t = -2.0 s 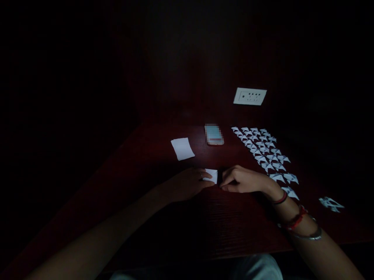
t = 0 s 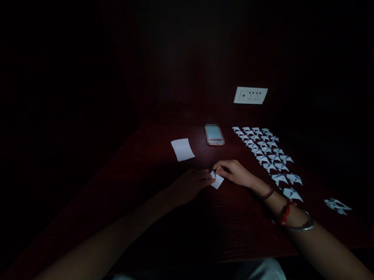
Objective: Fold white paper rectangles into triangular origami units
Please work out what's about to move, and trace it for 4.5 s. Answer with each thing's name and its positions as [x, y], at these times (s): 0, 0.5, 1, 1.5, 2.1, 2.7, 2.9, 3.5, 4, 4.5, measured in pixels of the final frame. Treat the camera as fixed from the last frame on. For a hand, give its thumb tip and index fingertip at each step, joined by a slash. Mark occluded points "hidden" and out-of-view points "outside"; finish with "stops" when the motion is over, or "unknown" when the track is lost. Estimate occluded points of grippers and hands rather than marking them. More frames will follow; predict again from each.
small folded white paper: [216, 180] [217, 180] [217, 180] [216, 180] [210, 181] [210, 180] [209, 180] [208, 181] [208, 177] [209, 177]
left hand: [201, 185]/[216, 181] [203, 185]/[217, 181] [204, 185]/[217, 181] [198, 182]/[215, 180] [192, 179]/[213, 181] [192, 179]/[213, 180] [190, 179]/[211, 181] [194, 181]/[212, 179] [197, 182]/[211, 177] [200, 187]/[211, 182]
right hand: [218, 172]/[213, 172] [217, 171]/[213, 170] [216, 172]/[213, 171] [219, 173]/[217, 175] [221, 179]/[212, 181] [222, 179]/[213, 182] [225, 178]/[218, 182] [222, 181]/[213, 182] [223, 182]/[214, 183] [223, 184]/[214, 186]

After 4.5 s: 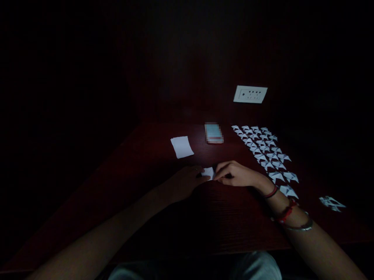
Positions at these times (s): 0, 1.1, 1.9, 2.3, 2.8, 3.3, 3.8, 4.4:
right hand: [222, 180]/[213, 183] [216, 173]/[211, 169] [216, 174]/[216, 170] [217, 170]/[217, 170] [217, 168]/[216, 171] [217, 176]/[212, 174] [218, 181]/[213, 183] [219, 178]/[214, 183]

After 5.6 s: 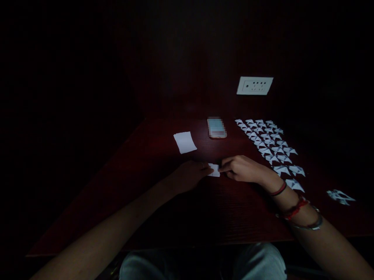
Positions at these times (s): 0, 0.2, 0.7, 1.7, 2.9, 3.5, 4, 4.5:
left hand: [202, 175]/[214, 172] [202, 175]/[214, 171] [201, 173]/[214, 169] [202, 180]/[214, 177] [197, 177]/[213, 172] [193, 177]/[208, 177] [195, 177]/[209, 178] [199, 179]/[213, 176]
right hand: [229, 173]/[221, 176] [230, 171]/[221, 175] [224, 174]/[219, 177] [224, 178]/[220, 180] [224, 175]/[218, 177] [226, 177]/[216, 180] [225, 177]/[218, 181] [219, 175]/[214, 173]

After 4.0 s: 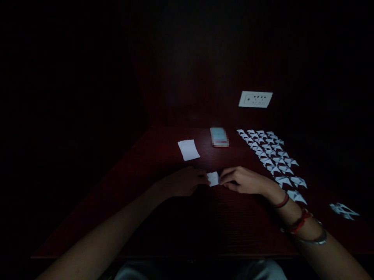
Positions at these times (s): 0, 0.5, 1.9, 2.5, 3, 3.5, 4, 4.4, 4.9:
left hand: [199, 184]/[212, 185] [202, 186]/[216, 183] [203, 183]/[216, 181] [203, 185]/[217, 181] [206, 186]/[218, 182] [208, 184]/[218, 180] [210, 184]/[218, 181] [209, 183]/[218, 180] [204, 183]/[217, 178]
right hand: [227, 185]/[220, 189] [222, 183]/[217, 180] [223, 180]/[220, 181] [224, 175]/[224, 179] [223, 175]/[222, 177] [222, 175]/[222, 176] [226, 179]/[219, 180] [231, 178]/[227, 181] [221, 177]/[219, 176]

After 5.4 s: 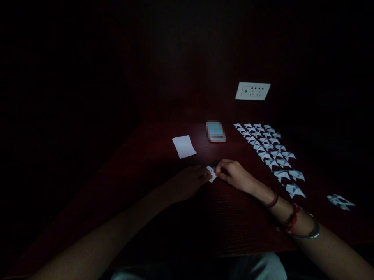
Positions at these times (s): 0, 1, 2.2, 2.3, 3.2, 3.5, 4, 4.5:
left hand: [201, 182]/[213, 177] [203, 181]/[215, 177] [199, 174]/[211, 170] [199, 174]/[212, 170] [208, 191]/[220, 188] [205, 189]/[217, 186] [204, 186]/[216, 183] [203, 187]/[216, 183]
right hand: [219, 174]/[218, 175] [221, 177]/[218, 177] [222, 175]/[217, 176] [222, 173]/[217, 174] [220, 174]/[216, 175] [221, 184]/[215, 182] [222, 184]/[217, 185] [222, 176]/[221, 179]

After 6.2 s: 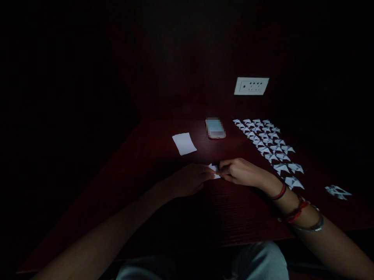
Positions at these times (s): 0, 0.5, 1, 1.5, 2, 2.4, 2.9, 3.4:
right hand: [223, 175]/[222, 178] [231, 168]/[224, 170] [217, 172]/[217, 172] [220, 171]/[218, 173] [220, 174]/[213, 171] [220, 175]/[216, 176] [220, 177]/[217, 177] [221, 177]/[216, 181]

